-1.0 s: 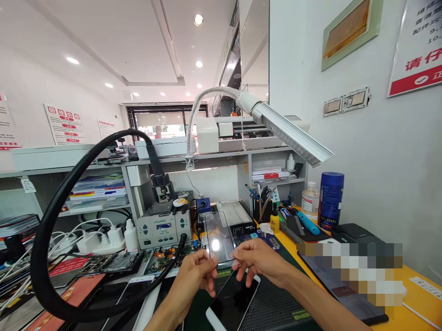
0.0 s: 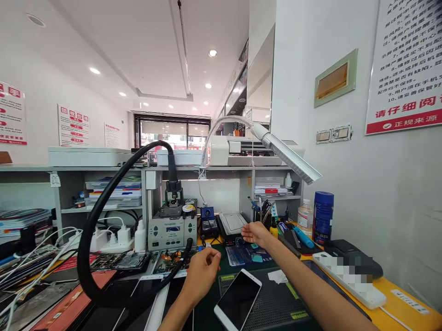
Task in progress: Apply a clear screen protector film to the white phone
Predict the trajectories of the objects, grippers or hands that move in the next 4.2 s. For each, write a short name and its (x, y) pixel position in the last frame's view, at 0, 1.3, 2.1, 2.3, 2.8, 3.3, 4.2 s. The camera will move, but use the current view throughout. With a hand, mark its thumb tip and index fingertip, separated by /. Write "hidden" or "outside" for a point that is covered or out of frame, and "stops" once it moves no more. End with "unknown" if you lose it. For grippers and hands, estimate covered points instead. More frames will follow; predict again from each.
clear screen protector: hidden (237, 223) (237, 224) (238, 225) (241, 224) (218, 235) (214, 240)
left hand: (222, 252)/(221, 262) (225, 260)/(226, 271) (224, 265)/(226, 274) (224, 265)/(225, 274) (225, 264)/(226, 273) (217, 239)/(217, 236) (219, 241)/(202, 224)

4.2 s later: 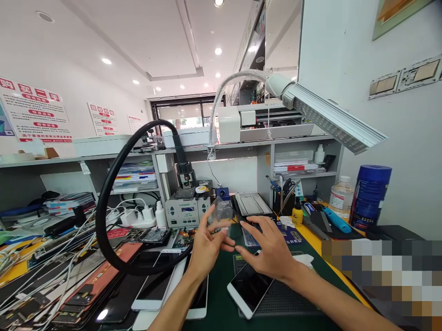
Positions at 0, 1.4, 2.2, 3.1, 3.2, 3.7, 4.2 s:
clear screen protector: (225, 223) (240, 237) (243, 243) stops
left hand: (229, 226)/(213, 206) (232, 224)/(231, 218) (236, 231)/(233, 224) (228, 231)/(227, 221) (227, 231)/(227, 220) (226, 230)/(225, 219) (230, 230)/(227, 220)
right hand: (242, 245)/(241, 226) (239, 249)/(239, 224) (246, 230)/(245, 220) (280, 208)/(281, 206) (279, 209)/(280, 207) (278, 213)/(279, 212) (279, 208)/(280, 207)

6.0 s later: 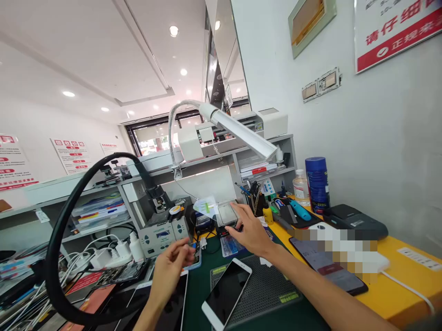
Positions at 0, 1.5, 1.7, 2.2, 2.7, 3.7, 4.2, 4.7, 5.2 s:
clear screen protector: (225, 215) (219, 208) (218, 207) (220, 200) (224, 198) (224, 200) (216, 222) (215, 248) (219, 252)
white phone: (227, 292) (230, 291) (229, 292) (222, 296) (221, 293) (238, 287) stops
left hand: (189, 245)/(189, 240) (233, 299)/(243, 305) (230, 302)/(239, 305) (211, 314)/(236, 301) (211, 319)/(223, 281) (259, 305)/(246, 270) (194, 246)/(187, 227) (198, 269)/(188, 232) (199, 274)/(194, 237)
right hand: (229, 227)/(227, 204) (234, 222)/(229, 211) (234, 220)/(230, 210) (236, 217)/(234, 208) (239, 214)/(237, 204) (240, 210)/(239, 202) (234, 224)/(233, 199) (236, 255)/(226, 224) (241, 261)/(231, 228)

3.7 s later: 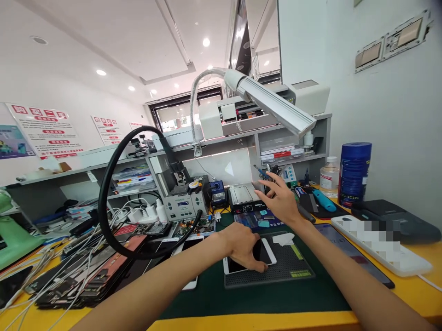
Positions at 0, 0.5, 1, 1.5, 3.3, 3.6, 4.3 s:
clear screen protector: (243, 179) (233, 198) (231, 221) (234, 225) (239, 240) stops
left hand: (269, 274)/(258, 245) (211, 216)/(205, 199) (215, 236)/(206, 203) (215, 239)/(211, 209) (224, 262)/(222, 224) stops
right hand: (259, 190)/(258, 183) (252, 202)/(252, 179) (251, 230)/(243, 201) (255, 235)/(248, 207) (262, 240)/(258, 223) (261, 240)/(257, 224) (261, 247)/(253, 224)

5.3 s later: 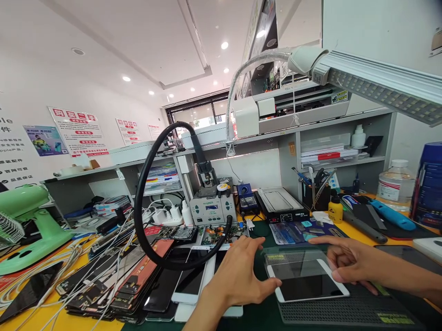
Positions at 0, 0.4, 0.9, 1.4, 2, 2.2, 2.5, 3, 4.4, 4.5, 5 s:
clear screen protector: (301, 264) (300, 264) (300, 272) (303, 275) (304, 277) (303, 277) (303, 278) (304, 279) stops
left hand: (280, 286)/(266, 239) (279, 286)/(266, 240) (276, 285)/(269, 245) (282, 294)/(273, 252) (285, 299)/(275, 257) (285, 299)/(276, 258) (285, 299)/(278, 260) (286, 299)/(277, 260) (280, 295)/(275, 268) (280, 294)/(275, 268) (279, 295)/(278, 274)
right hand: (331, 272)/(305, 239) (331, 273)/(305, 238) (339, 284)/(308, 244) (348, 297)/(313, 253) (350, 301)/(317, 257) (351, 301)/(318, 258) (351, 302)/(318, 259) (353, 305)/(320, 261) stops

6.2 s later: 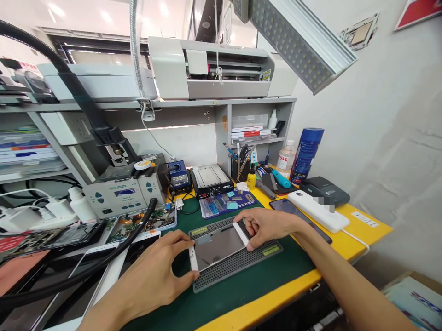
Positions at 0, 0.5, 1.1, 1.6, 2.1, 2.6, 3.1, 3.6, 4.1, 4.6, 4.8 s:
left hand: (194, 268)/(197, 248) (194, 269)/(198, 248) (194, 269)/(196, 247) (193, 269)/(196, 247) (194, 269)/(196, 245) (197, 267)/(199, 244) (196, 264)/(201, 246) (196, 273)/(202, 248) (197, 275)/(204, 245) (191, 274)/(202, 244) (187, 276)/(201, 243)

